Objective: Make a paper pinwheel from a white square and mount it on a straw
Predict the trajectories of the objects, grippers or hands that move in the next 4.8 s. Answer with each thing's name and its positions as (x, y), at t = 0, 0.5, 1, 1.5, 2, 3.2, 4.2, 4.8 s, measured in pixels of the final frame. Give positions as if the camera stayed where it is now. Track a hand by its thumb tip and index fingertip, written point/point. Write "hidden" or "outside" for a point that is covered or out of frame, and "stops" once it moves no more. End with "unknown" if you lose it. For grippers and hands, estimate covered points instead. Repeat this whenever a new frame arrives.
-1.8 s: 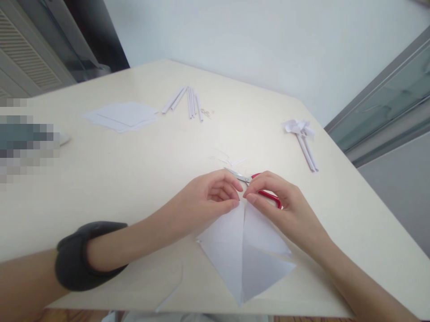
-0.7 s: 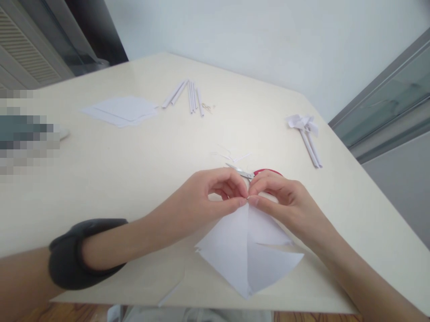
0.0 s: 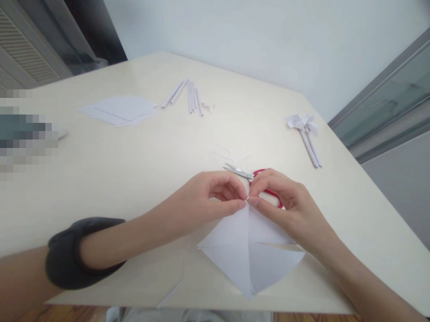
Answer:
white paper square with diagonal cuts: (249, 244) (248, 244) (247, 246) (249, 248) (247, 244) (247, 248) (240, 223) (244, 209)
left hand: (248, 202)/(246, 204) (249, 203)/(246, 205) (247, 203)/(245, 207) (251, 204)/(249, 200) (249, 200)/(247, 201) (244, 202)/(244, 207) (243, 185)/(242, 193) (245, 203)/(247, 189)
right hand: (252, 201)/(253, 207) (253, 199)/(252, 204) (252, 200)/(251, 205) (252, 198)/(252, 204) (257, 194)/(256, 201) (249, 206)/(249, 211) (250, 195)/(251, 186) (258, 184)/(258, 176)

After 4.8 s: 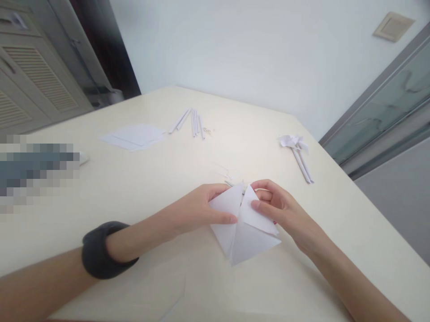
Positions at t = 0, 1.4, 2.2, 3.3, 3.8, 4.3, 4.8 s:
white paper square with diagonal cuts: (240, 223) (230, 207) (235, 211) (235, 214) (234, 213) (232, 211) (231, 206)
left hand: (241, 217)/(243, 204) (235, 202)/(234, 194) (235, 205)/(239, 199) (242, 203)/(238, 205) (242, 205)/(240, 203) (239, 203)/(240, 203) (237, 196)/(234, 197)
right hand: (251, 200)/(251, 192) (264, 198)/(258, 187) (255, 199)/(260, 206) (253, 206)/(242, 202) (248, 206)/(237, 204) (241, 211)/(232, 200) (252, 205)/(242, 197)

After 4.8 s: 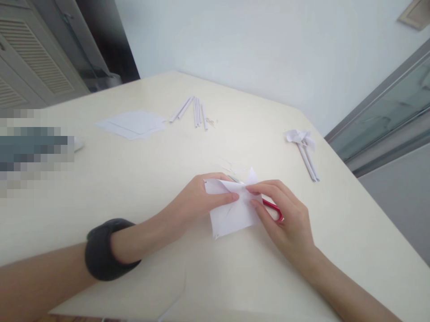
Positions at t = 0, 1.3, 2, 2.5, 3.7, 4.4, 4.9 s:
white paper square with diagonal cuts: (236, 201) (243, 208) (241, 205) (240, 204) (237, 197) (240, 199) (241, 200)
left hand: (244, 192)/(239, 192) (239, 207)/(247, 203) (244, 201)/(245, 204) (243, 201)/(242, 207) (235, 188)/(233, 192) (238, 193)/(240, 198) (239, 195)/(241, 198)
right hand: (259, 202)/(248, 193) (253, 199)/(258, 204) (252, 199)/(256, 204) (250, 199)/(255, 204) (270, 208)/(270, 207) (256, 202)/(257, 205) (253, 198)/(253, 203)

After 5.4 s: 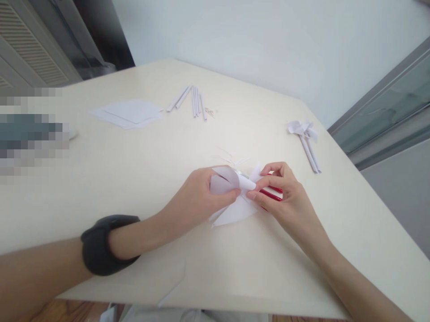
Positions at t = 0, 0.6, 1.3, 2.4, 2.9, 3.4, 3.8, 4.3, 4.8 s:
left hand: (241, 190)/(242, 192) (241, 190)/(243, 192) (240, 193)/(247, 196) (243, 194)/(252, 191) (247, 197)/(251, 194) (241, 197)/(248, 193) (241, 199)/(246, 191) (239, 193)/(244, 188) (240, 192)/(241, 190)
right hand: (248, 194)/(252, 198) (249, 199)/(254, 205) (250, 195)/(255, 201) (250, 196)/(256, 202) (252, 196)/(256, 203) (252, 197)/(256, 203) (251, 198)/(254, 202) (255, 199)/(264, 191) (228, 230)/(235, 228)

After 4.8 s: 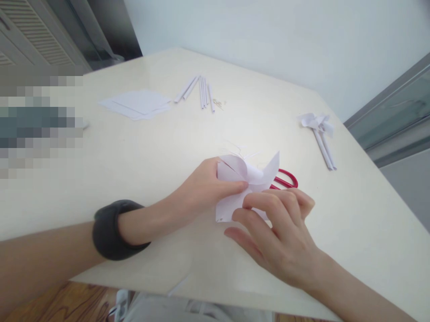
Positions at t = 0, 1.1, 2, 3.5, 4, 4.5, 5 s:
white paper square with diagonal cuts: (248, 185) (251, 175) (252, 177) (254, 182) (254, 183) stops
left hand: (248, 186)/(249, 183) (249, 177)/(251, 174) stops
right hand: (234, 223)/(242, 221) (259, 193)/(262, 198) (259, 190)/(260, 196) (260, 193)/(267, 201) (259, 194)/(264, 202) (256, 191)/(258, 176) (255, 191)/(252, 187)

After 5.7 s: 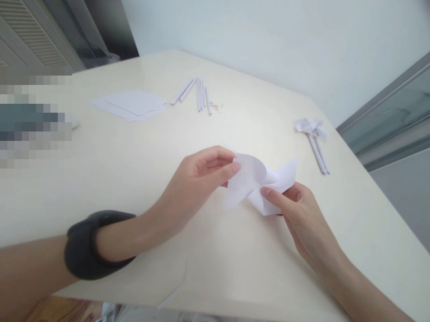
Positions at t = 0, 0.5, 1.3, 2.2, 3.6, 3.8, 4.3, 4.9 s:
left hand: (243, 164)/(244, 168) (247, 182)/(249, 186) (254, 185)/(254, 189) (265, 203)/(250, 191) (261, 205)/(266, 194) (261, 224)/(267, 206) (259, 210)/(264, 195) (254, 197)/(261, 189)
right hand: (263, 186)/(258, 188) (265, 187)/(260, 193) (263, 187)/(257, 185) (263, 189)/(256, 185) (259, 193)/(249, 181) (261, 192)/(253, 188) (258, 194)/(248, 183) (256, 196)/(247, 178)

